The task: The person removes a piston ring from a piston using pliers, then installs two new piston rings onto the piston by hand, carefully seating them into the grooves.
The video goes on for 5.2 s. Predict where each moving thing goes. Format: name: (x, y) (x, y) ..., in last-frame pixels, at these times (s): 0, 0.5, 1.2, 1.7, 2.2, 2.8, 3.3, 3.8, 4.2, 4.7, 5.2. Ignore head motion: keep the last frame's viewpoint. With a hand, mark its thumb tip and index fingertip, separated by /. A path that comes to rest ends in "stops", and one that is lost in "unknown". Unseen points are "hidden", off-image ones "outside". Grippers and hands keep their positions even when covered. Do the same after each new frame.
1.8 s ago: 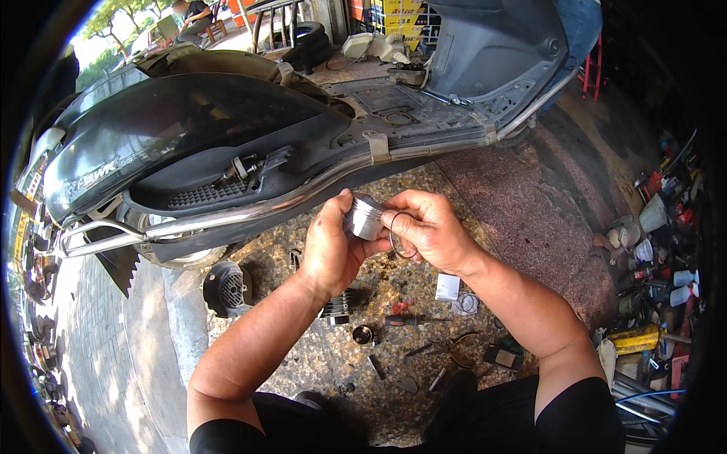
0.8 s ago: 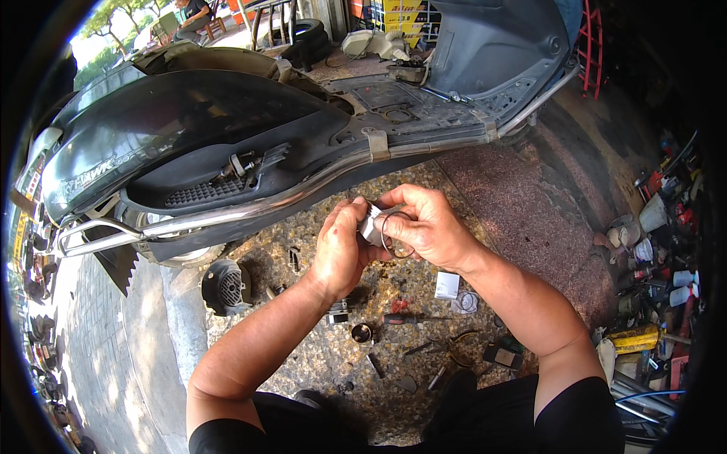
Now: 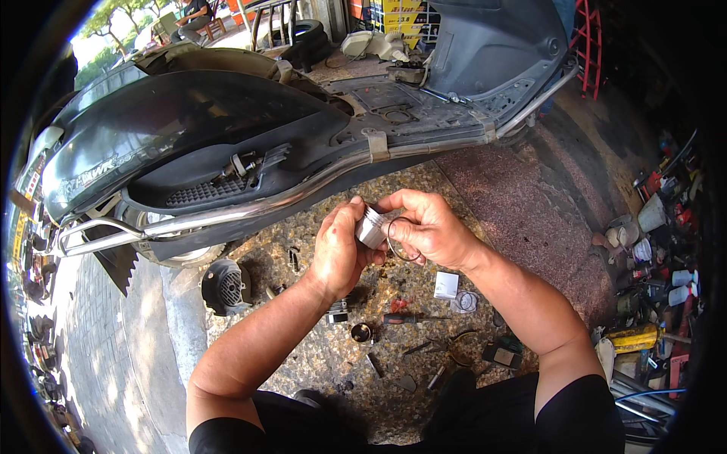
silver metal piston: (371, 228) (372, 232) (376, 232) (389, 227) (388, 224) (386, 232) (341, 224) (352, 208) (382, 234) (379, 231) (363, 204)
thin dark piston ring: (404, 238) (400, 244) (411, 244) (423, 242) (421, 240) (414, 213) (366, 198) (363, 188) (404, 216) (402, 211) (428, 167)
left hand: (354, 199)/(372, 210) (356, 202)/(370, 215) (363, 201)/(377, 213) (387, 229)/(392, 215) (392, 245)/(385, 212) (376, 254)/(394, 212) (332, 245)/(336, 196) (341, 229)/(358, 190) (379, 264)/(383, 211) (376, 260)/(383, 208) (349, 218)/(369, 191)
right hand: (386, 226)/(377, 215) (383, 232)/(375, 221) (391, 244)/(376, 200) (405, 249)/(391, 209) (402, 248)/(389, 210) (402, 203)/(404, 204) (374, 198)/(375, 201) (371, 191)/(376, 190) (415, 203)/(414, 208) (418, 198)/(418, 206) (446, 161)/(442, 164)

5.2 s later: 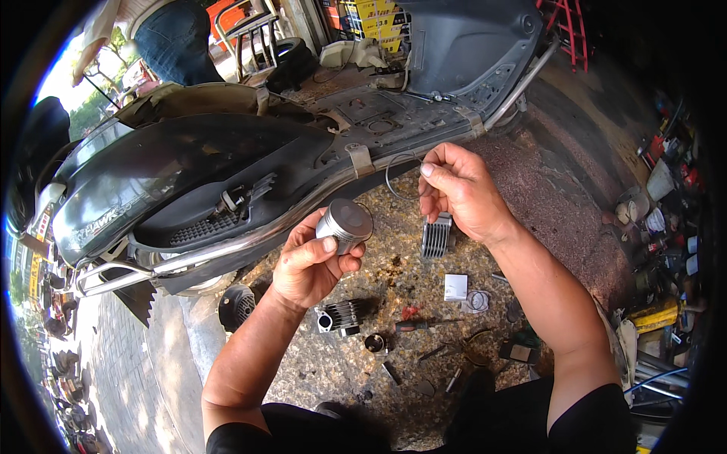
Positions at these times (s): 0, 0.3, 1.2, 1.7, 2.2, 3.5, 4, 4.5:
silver metal piston: (344, 225) (339, 218) (332, 216) (337, 220) (342, 222) (338, 217) (335, 223) (327, 224)
thin dark piston ring: (407, 177) (395, 186) (357, 207) (339, 211) (344, 209) (338, 211) (337, 217) (331, 218)
left hand: (330, 241)/(351, 210) (324, 227)/(344, 204) (308, 215)/(345, 197) (302, 207)/(346, 203) (319, 214)/(351, 209) (318, 217)/(336, 197) (316, 222)/(329, 206) (298, 220)/(320, 209)
right hand: (423, 168)/(420, 172) (414, 180)/(405, 171) (374, 191)/(371, 197) (353, 198)/(356, 206) (352, 199)/(354, 196) (347, 233)/(349, 192) (351, 243)/(350, 210) (352, 241)/(343, 208)

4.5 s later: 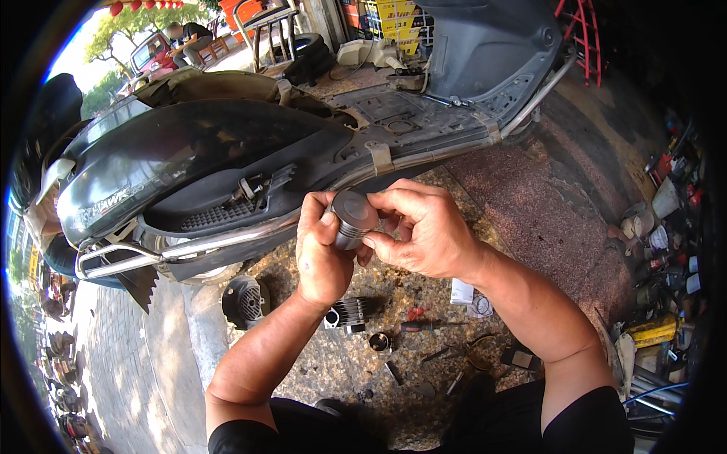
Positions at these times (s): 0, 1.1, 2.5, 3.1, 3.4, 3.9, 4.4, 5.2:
silver metal piston: (350, 218) (351, 231) (356, 221) (357, 221) (356, 222) (363, 222) (368, 222) (363, 217)
thin dark piston ring: (353, 212) (355, 227) (360, 216) (362, 218) (362, 218) (367, 218) (374, 218) (374, 213)
left hand: (322, 211)/(342, 203) (323, 213)/(358, 199) (331, 206)/(347, 205) (330, 207)/(353, 208) (332, 206)/(361, 215) (337, 205)/(351, 210) (348, 203)/(357, 206) (379, 217)/(357, 205)
right hand: (373, 236)/(367, 203) (367, 253)/(362, 223) (375, 236)/(383, 225) (379, 230)/(385, 223) (382, 225)/(383, 213) (386, 225)/(388, 217) (388, 228)/(395, 219) (401, 228)/(401, 218)

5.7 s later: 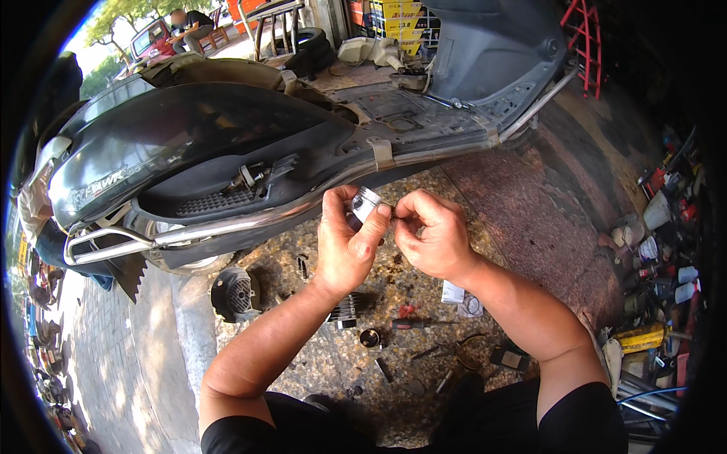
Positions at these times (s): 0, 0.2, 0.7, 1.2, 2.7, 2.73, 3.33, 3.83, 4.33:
silver metal piston: (367, 207) (371, 207) (375, 200) (378, 198) (379, 197) (379, 197) (383, 204) (379, 207) (382, 217)
thin dark piston ring: (377, 205) (377, 201) (380, 194) (383, 192) (386, 192) (386, 193) (389, 199) (386, 204) (388, 211)
left hand: (383, 209)/(361, 197) (379, 209)/(361, 191) (382, 203)/(365, 193) (388, 204)/(368, 191) (393, 211)/(374, 187) (394, 212)/(374, 188) (392, 211)/(372, 192) (379, 209)/(371, 199) (372, 206)/(376, 203)
right hand: (397, 220)/(401, 213) (399, 214)/(402, 208) (406, 207)/(408, 200) (408, 200)/(409, 191) (404, 210)/(412, 208) (404, 210)/(412, 208) (408, 217)/(417, 212) (406, 220)/(411, 212) (403, 225)/(400, 212)

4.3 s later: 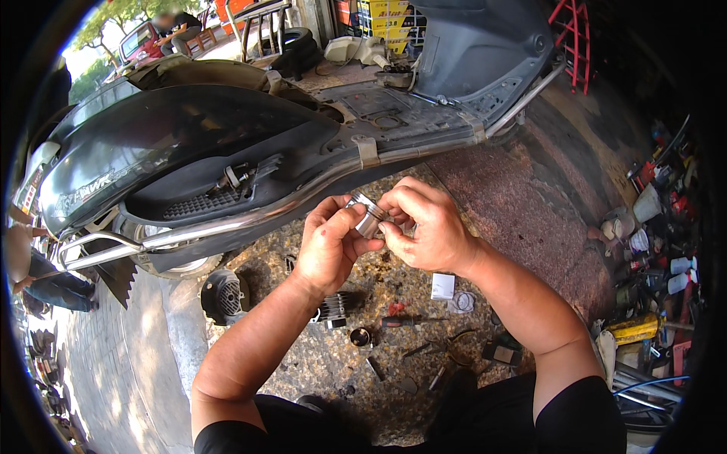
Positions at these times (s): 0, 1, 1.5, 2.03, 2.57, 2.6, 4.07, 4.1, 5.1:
left hand: (357, 204)/(361, 201) (347, 196)/(362, 200) (352, 196)/(356, 193) (364, 205)/(353, 189) (371, 210)/(356, 193) (371, 210)/(356, 193) (384, 222)/(355, 197) (383, 222)/(355, 198) (358, 211)/(361, 197)

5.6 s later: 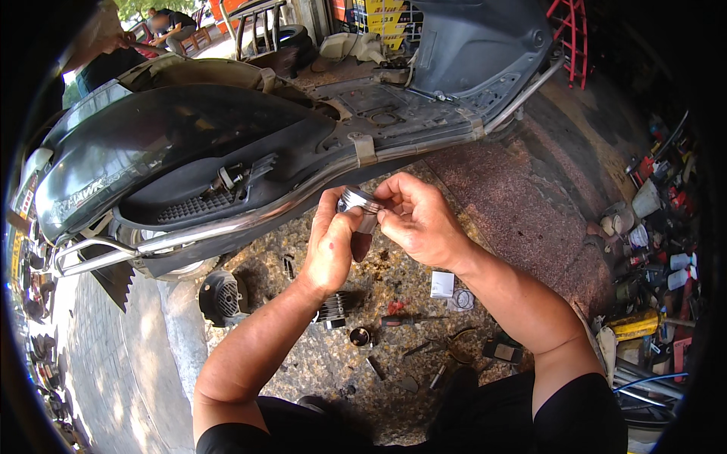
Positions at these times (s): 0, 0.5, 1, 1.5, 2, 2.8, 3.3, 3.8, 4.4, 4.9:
thin dark piston ring: (361, 200) (362, 200) (360, 201) (361, 202) (360, 201) (372, 207) stops
left hand: (353, 210)/(356, 192) (345, 208)/(353, 190) (343, 207)/(353, 190) (352, 217)/(363, 198) (370, 215)/(353, 197) (383, 223)/(356, 201) (385, 227)/(355, 202) (385, 226)/(352, 200) (386, 227)/(356, 207) (378, 225)/(368, 205)
right hand: (376, 215)/(374, 201) (375, 219)/(373, 198) (376, 224)/(374, 199) (376, 223)/(376, 201) (387, 211)/(375, 199) (392, 215)/(376, 205) (390, 218)/(388, 214) (392, 217)/(391, 214) (395, 218)/(393, 214) (396, 224)/(388, 220)

